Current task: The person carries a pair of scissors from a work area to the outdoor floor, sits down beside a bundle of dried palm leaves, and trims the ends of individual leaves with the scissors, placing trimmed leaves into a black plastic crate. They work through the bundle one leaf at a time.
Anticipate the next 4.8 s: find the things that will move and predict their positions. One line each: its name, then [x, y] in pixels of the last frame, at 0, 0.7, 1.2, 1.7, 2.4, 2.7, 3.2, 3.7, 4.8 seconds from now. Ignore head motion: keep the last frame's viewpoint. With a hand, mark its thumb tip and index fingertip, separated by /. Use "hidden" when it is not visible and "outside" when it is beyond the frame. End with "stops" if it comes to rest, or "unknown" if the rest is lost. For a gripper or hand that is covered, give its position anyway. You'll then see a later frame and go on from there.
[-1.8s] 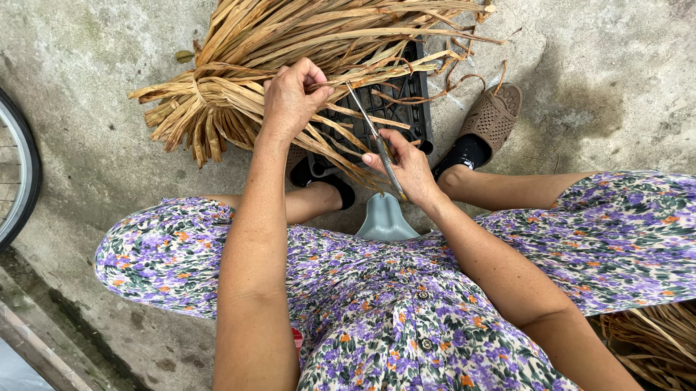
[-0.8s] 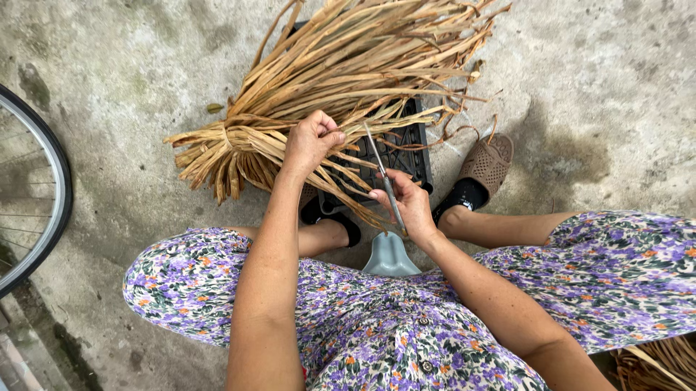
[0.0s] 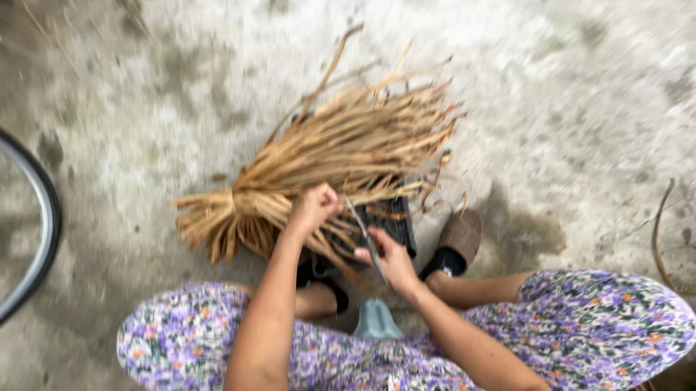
large metal scissors: [369, 240] [395, 222] [401, 231] [420, 240] [411, 232] [403, 233] [433, 226] [428, 223] [353, 233]
left hand: [345, 201]/[338, 200] [355, 209]/[353, 204] [365, 200]/[358, 207] [368, 193]/[367, 196] [353, 178]/[358, 167] [354, 181]/[358, 171] [376, 197]/[382, 192] [390, 248]/[394, 241] [332, 200]/[325, 195]
right hand: [354, 250]/[366, 227] [379, 228]/[382, 218] [385, 242]/[390, 229] [407, 245]/[410, 233] [396, 249]/[399, 233] [388, 260]/[396, 233] [414, 239]/[425, 219] [411, 237]/[415, 225] [341, 249]/[355, 225]

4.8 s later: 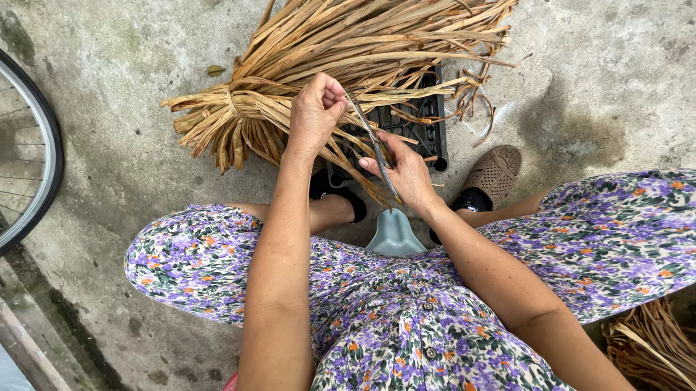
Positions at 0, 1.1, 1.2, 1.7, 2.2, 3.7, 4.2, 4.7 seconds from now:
large metal scissors: [374, 141] [389, 150] [389, 150] [394, 152] [434, 140] [475, 146] [500, 152] [433, 157]
tied bundle of dried palm leaves: [307, 67] [307, 72] [307, 73] [307, 74] [310, 75] [326, 70] [333, 67] [337, 68]
left hand: [349, 100]/[341, 94] [365, 104]/[360, 101] [366, 108]/[363, 104] [367, 119]/[362, 114] [388, 110]/[388, 87] [432, 111]/[445, 85] [430, 94]/[437, 68] [383, 52]/[400, 46]
right hand: [359, 161]/[376, 132] [371, 165]/[389, 142] [370, 165]/[389, 141] [376, 163]/[383, 152] [418, 136]/[417, 140] [449, 163]/[458, 146] [478, 160]/[482, 145] [422, 174]/[417, 160]

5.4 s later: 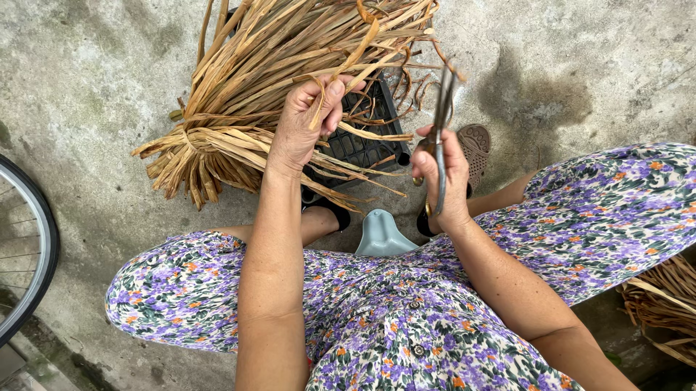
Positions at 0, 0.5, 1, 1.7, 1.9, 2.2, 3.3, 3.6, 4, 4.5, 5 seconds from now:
large metal scissors: [437, 136] [421, 142] [417, 141] [427, 139] [430, 137] [465, 132] [383, 164] [361, 170] [374, 163] [395, 144] [406, 139]
left hand: [338, 83]/[355, 83] [376, 105]/[388, 111] [363, 108]/[378, 110] [371, 121]/[381, 130] [373, 121]/[383, 128] [405, 172]/[415, 147] [325, 131]/[325, 129] [329, 137]/[325, 136] [335, 147]/[330, 147] [329, 112]/[319, 109] [381, 132]/[378, 131]
right hand: [415, 153]/[419, 136] [404, 160]/[405, 145] [409, 160]/[402, 143] [406, 162]/[413, 137] [411, 156]/[416, 140] [442, 139]/[453, 121] [373, 179]/[384, 160] [351, 186]/[360, 165] [359, 177]/[365, 158] [378, 151]/[380, 142] [393, 144]/[393, 133]

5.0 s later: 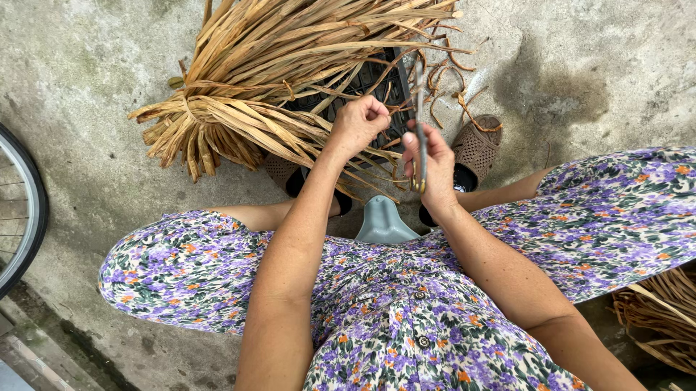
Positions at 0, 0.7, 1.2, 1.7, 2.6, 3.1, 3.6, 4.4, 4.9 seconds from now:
large metal scissors: [419, 125] [419, 130] [411, 126] [389, 150] [433, 122] [406, 143] [437, 119] [491, 109] [449, 119]
tied bundle of dried palm leaves: [265, 74] [266, 75] [265, 76] [263, 75] [259, 80] [256, 91] [250, 98] [266, 77] [269, 74]
left hand: [392, 116]/[389, 115] [378, 90]/[376, 87] [375, 105]/[374, 100] [346, 114]/[344, 123] [402, 124]/[400, 120] [347, 121]/[346, 119] [320, 167]/[337, 129] [320, 93]/[322, 105] [309, 82]/[315, 104]
right hand: [405, 129]/[406, 118] [403, 132]/[406, 124] [398, 130]/[399, 123] [379, 150]/[380, 145] [422, 126]/[416, 116] [398, 145]/[397, 140] [433, 126]/[426, 122] [481, 120]/[481, 100] [435, 141]/[444, 111]

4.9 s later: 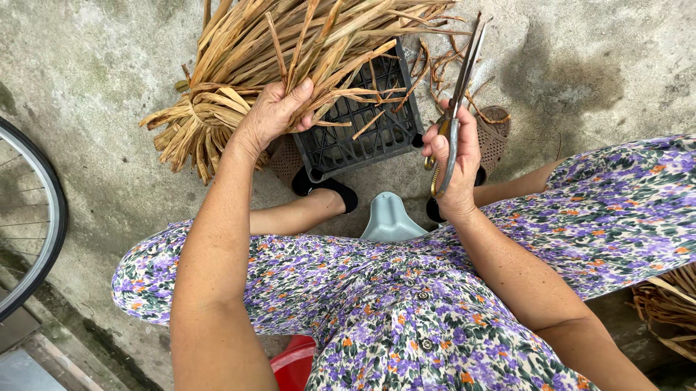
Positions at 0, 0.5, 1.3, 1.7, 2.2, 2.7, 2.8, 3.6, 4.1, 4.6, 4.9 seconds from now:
large metal scissors: [451, 113] [415, 123] [432, 141] [394, 150] [471, 120] [376, 152] [380, 151] [373, 146] [378, 147] [382, 138] [356, 150]
tied bundle of dried palm leaves: [270, 74] [271, 74] [266, 80] [267, 79] [266, 85] [264, 82] [264, 82] [265, 81] [265, 86] [268, 83] [263, 87]
left hand: [309, 80]/[316, 103] [306, 84]/[313, 104] [316, 88]/[321, 110] [322, 91]/[325, 112] [354, 148]/[348, 147] [341, 114]/[330, 102] [303, 85]/[295, 79] [313, 105]/[310, 100] [332, 114]/[330, 109] [306, 109]/[305, 105] [308, 116]/[307, 114]
right hand: [437, 135]/[447, 104] [412, 140]/[409, 122] [419, 165]/[426, 134] [389, 167]/[385, 150] [443, 134]/[453, 113] [372, 172]/[381, 148] [374, 171]/[383, 150] [368, 166]/[370, 142] [370, 168]/[375, 139] [372, 159]/[371, 136] [350, 173]/[353, 145]

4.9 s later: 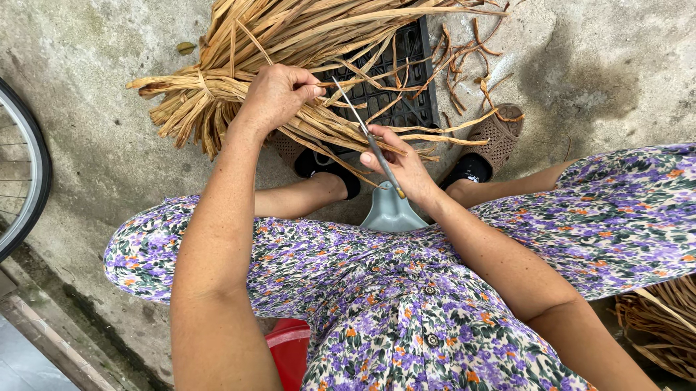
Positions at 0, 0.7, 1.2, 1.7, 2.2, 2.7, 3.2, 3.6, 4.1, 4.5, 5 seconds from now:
large metal scissors: [368, 134] [367, 130] [464, 106] [438, 109] [399, 115] [425, 113] [428, 110] [450, 109] [448, 102] [448, 89] [446, 92]
left hand: [321, 92]/[319, 91] [331, 103]/[329, 102] [354, 41]/[346, 20] [341, 52]/[334, 50] [348, 68]/[346, 73] [346, 73]/[344, 77] [351, 77]/[351, 72] [352, 94]/[353, 90] [364, 65]/[358, 39] [363, 53]/outside [357, 46]/[352, 24]
right hand: [360, 157]/[364, 128] [361, 138]/[360, 130] [447, 101]/[444, 101] [424, 116]/[423, 102] [382, 136]/[395, 104] [401, 129]/[414, 101] [403, 128]/[416, 102] [429, 123]/[436, 104] [438, 99]/[433, 92] [432, 85]/[434, 74] [430, 87]/[432, 79]

